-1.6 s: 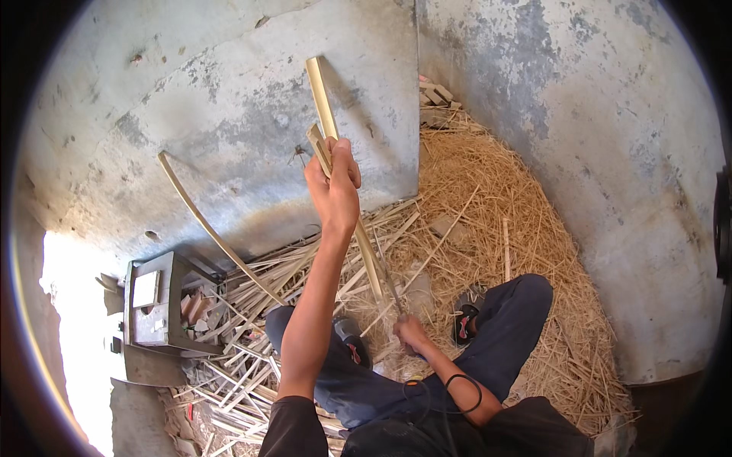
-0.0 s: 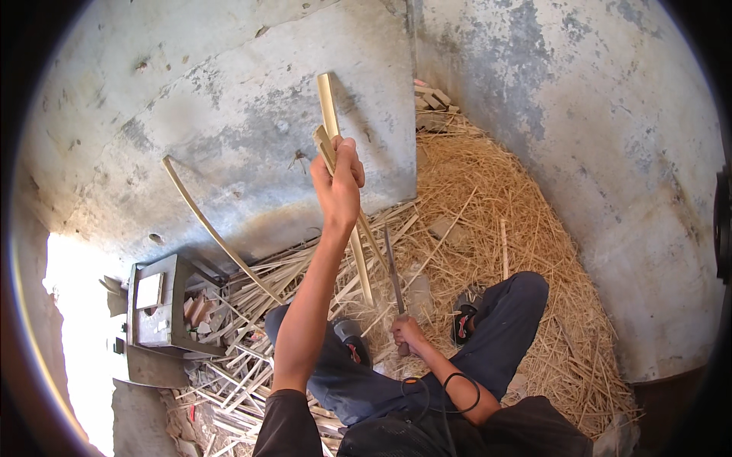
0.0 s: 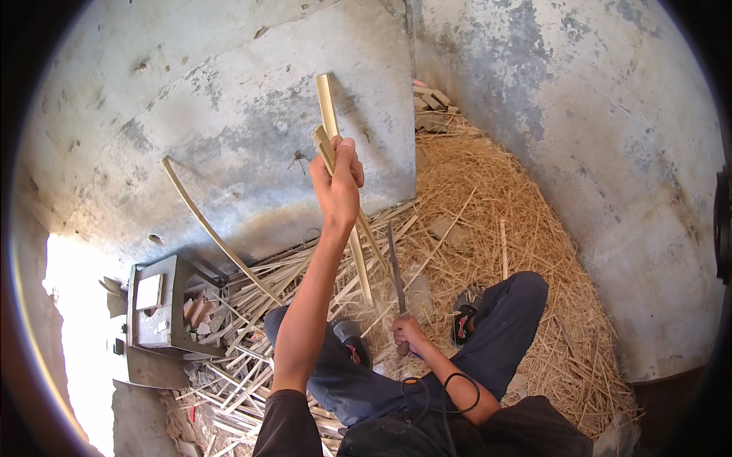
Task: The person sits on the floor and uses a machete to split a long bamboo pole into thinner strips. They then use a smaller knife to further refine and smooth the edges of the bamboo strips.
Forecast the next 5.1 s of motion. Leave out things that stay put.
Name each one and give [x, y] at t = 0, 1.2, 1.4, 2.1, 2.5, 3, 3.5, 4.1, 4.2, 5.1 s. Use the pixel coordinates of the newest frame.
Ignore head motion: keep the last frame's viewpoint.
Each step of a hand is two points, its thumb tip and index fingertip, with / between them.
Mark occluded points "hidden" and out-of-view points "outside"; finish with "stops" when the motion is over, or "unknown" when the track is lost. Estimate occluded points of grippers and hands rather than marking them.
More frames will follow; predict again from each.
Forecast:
wide split bamboo strip: [359, 219] [354, 227] [355, 226] [345, 224] [345, 224] [337, 229] [325, 228] [301, 294] [302, 291] [339, 249]
machete: [398, 281] [389, 284] [386, 286] [390, 280] [376, 275] [387, 290] [373, 268] [315, 276] [327, 263] [397, 188]
left hand: [348, 140]/[348, 169] [339, 145]/[336, 178] [341, 144]/[338, 176] [327, 150]/[329, 179] [328, 153]/[328, 182] [321, 162]/[319, 192] [299, 175]/[297, 201] [151, 352]/[171, 364] [145, 365]/[165, 376] [166, 373]/[174, 372]
right hand: [391, 326]/[399, 327] [391, 327]/[397, 326] [387, 320]/[390, 323] [391, 324]/[394, 325] [378, 312]/[381, 316] [391, 332]/[392, 335] [378, 317]/[380, 319] [379, 315]/[374, 302] [389, 303]/[385, 290] [455, 251]/[456, 234]

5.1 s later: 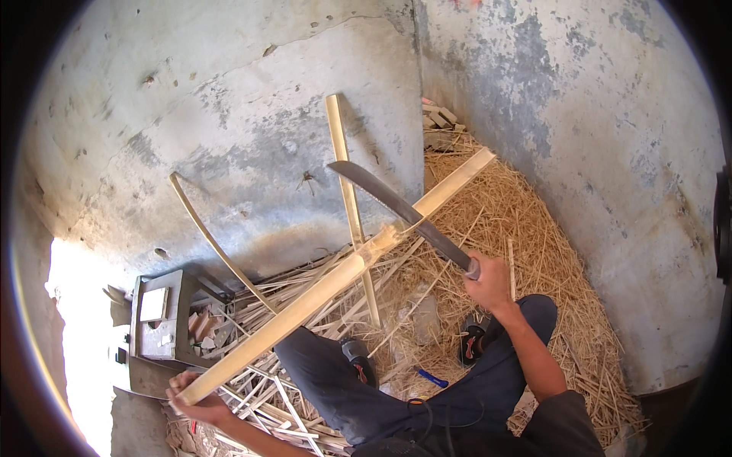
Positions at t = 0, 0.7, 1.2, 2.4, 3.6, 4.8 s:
wide split bamboo strip: [348, 272] [389, 274] [401, 256] [417, 296] [414, 259] [417, 251]
machete: [406, 213] [408, 233] [408, 225] [450, 197] [367, 298] [362, 284]
left hand: [171, 389]/[180, 388] [288, 411]/[288, 416] [361, 343]/[368, 353] [366, 378]/[370, 391] [377, 336]/[385, 356] [390, 337]/[385, 336]
right hand: [464, 275]/[465, 258] [479, 278]/[479, 265] [469, 280]/[468, 266] [508, 245]/[504, 233] [449, 312]/[453, 305] [442, 294]/[448, 290]

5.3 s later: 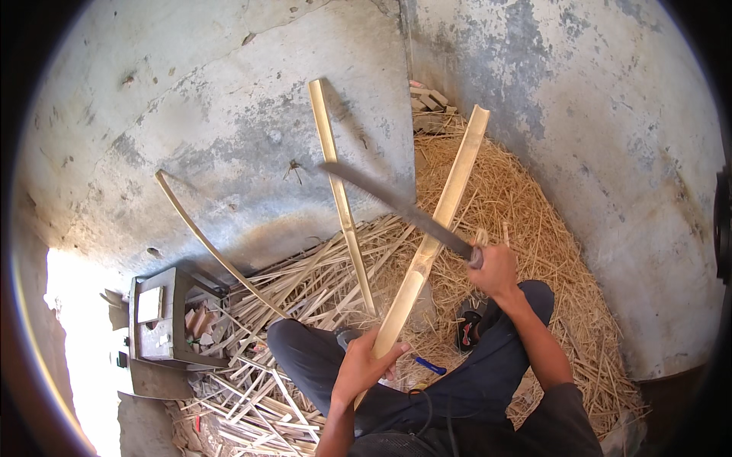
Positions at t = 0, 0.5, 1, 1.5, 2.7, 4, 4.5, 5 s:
wide split bamboo strip: [424, 258] [425, 260] [417, 260] [427, 248] [422, 246] [410, 268] [430, 252] [433, 254]
machete: [406, 210] [394, 225] [401, 213] [367, 247] [380, 241] [443, 186] [361, 281] [371, 264]
left hand: [406, 342]/[398, 334] [393, 336]/[386, 326] [397, 327]/[390, 317] [385, 330]/[389, 335] [386, 329]/[392, 332] [366, 350]/[378, 357] [386, 339]/[384, 338] [387, 344]/[383, 341]
right hand: [467, 259]/[474, 259] [461, 274]/[463, 265] [458, 271]/[455, 256] [444, 284]/[441, 274] [451, 286]/[447, 276] [484, 258]/[484, 250] [446, 304]/[442, 291] [454, 286]/[451, 277]

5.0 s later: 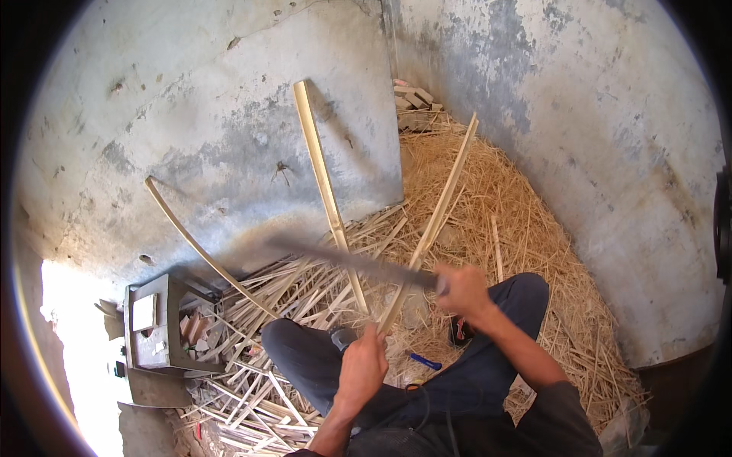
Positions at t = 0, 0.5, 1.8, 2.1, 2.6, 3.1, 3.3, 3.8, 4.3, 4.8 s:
wide split bamboo strip: [421, 250] [421, 250] [359, 284] [383, 261] [412, 250] [412, 242] [419, 244] [417, 249] [365, 288] [411, 279]
machete: [360, 263] [397, 220] [523, 167] [511, 203] [358, 281] [372, 238] [352, 279] [371, 257] [515, 150] [478, 204]
left hand: [379, 340]/[375, 338] [380, 341]/[381, 342] [346, 363]/[346, 362] [369, 344]/[362, 332] [383, 339]/[382, 329] [381, 340]/[377, 335] [386, 335]/[380, 330] [381, 347]/[379, 355] [338, 384]/[337, 387] [363, 367]/[368, 367]
right hand: [444, 281]/[440, 273] [455, 273]/[449, 263] [523, 209]/[530, 215] [512, 212]/[507, 232] [420, 314]/[441, 294] [430, 283]/[446, 271] [422, 295]/[441, 281] [428, 290]/[446, 275] [517, 181]/[512, 201] [445, 231]/[432, 234]

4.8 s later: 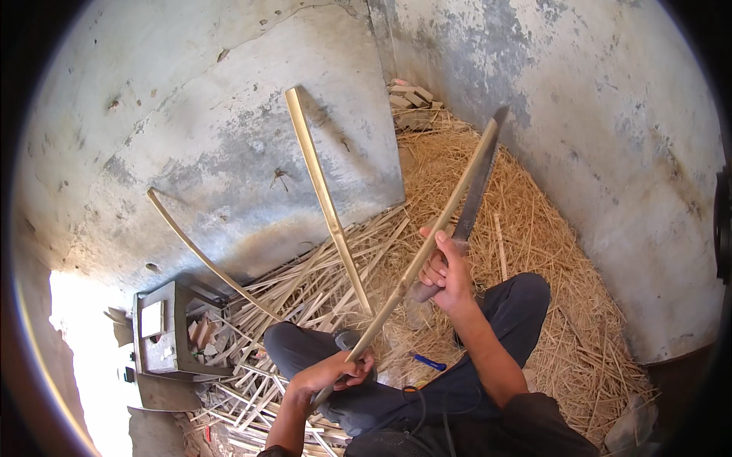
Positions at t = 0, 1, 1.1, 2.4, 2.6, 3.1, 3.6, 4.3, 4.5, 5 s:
wide split bamboo strip: [406, 282] [342, 313] [340, 313] [338, 228] [341, 230] [343, 230] [337, 234] [347, 237] [334, 242] [332, 238]
machete: [472, 203] [446, 262] [445, 263] [421, 278] [417, 273] [431, 253] [425, 290] [451, 247] [422, 291] [419, 288]
left hand: [361, 370]/[366, 370] [311, 324]/[294, 298] [304, 319]/[291, 296] [365, 235]/[372, 243] [369, 234]/[375, 253] [377, 234]/[384, 257] [372, 236]/[381, 260] [388, 243]/[395, 269] [379, 242]/[388, 268] [373, 237]/[380, 264]
right hand: [439, 233]/[427, 236] [432, 250]/[429, 265] [429, 255]/[425, 267] [427, 309]/[416, 327] [427, 304]/[415, 327] [435, 292]/[419, 314] [432, 311]/[420, 332] [442, 293]/[423, 315] [428, 307]/[418, 331] [425, 312]/[416, 334]

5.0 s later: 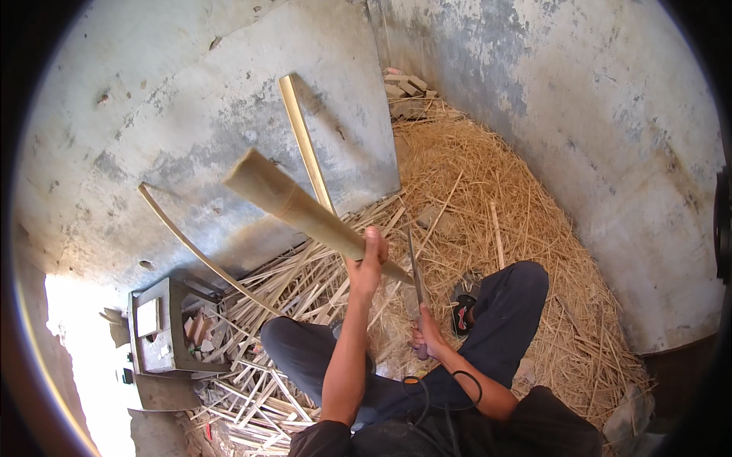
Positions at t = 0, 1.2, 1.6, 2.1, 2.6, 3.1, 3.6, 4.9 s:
wide split bamboo strip: [328, 227] [319, 228] [331, 224] [316, 239] [309, 250] [306, 264] [327, 223] [304, 254]
machete: [416, 278] [406, 273] [421, 250] [422, 238] [427, 237] [430, 239] [415, 264] [400, 285]
left hand: [370, 226]/[378, 253] [358, 223]/[370, 248] [369, 223]/[379, 251] [357, 232]/[362, 260] [375, 257]/[362, 279] [364, 267]/[353, 288] [388, 237]/[371, 263] [366, 249]/[354, 275]
right hand: [422, 301]/[414, 324] [414, 294]/[407, 318] [424, 286]/[411, 310] [428, 281]/[414, 308] [435, 279]/[421, 307] [439, 272]/[428, 299] [427, 292]/[418, 317] [410, 299]/[409, 324]

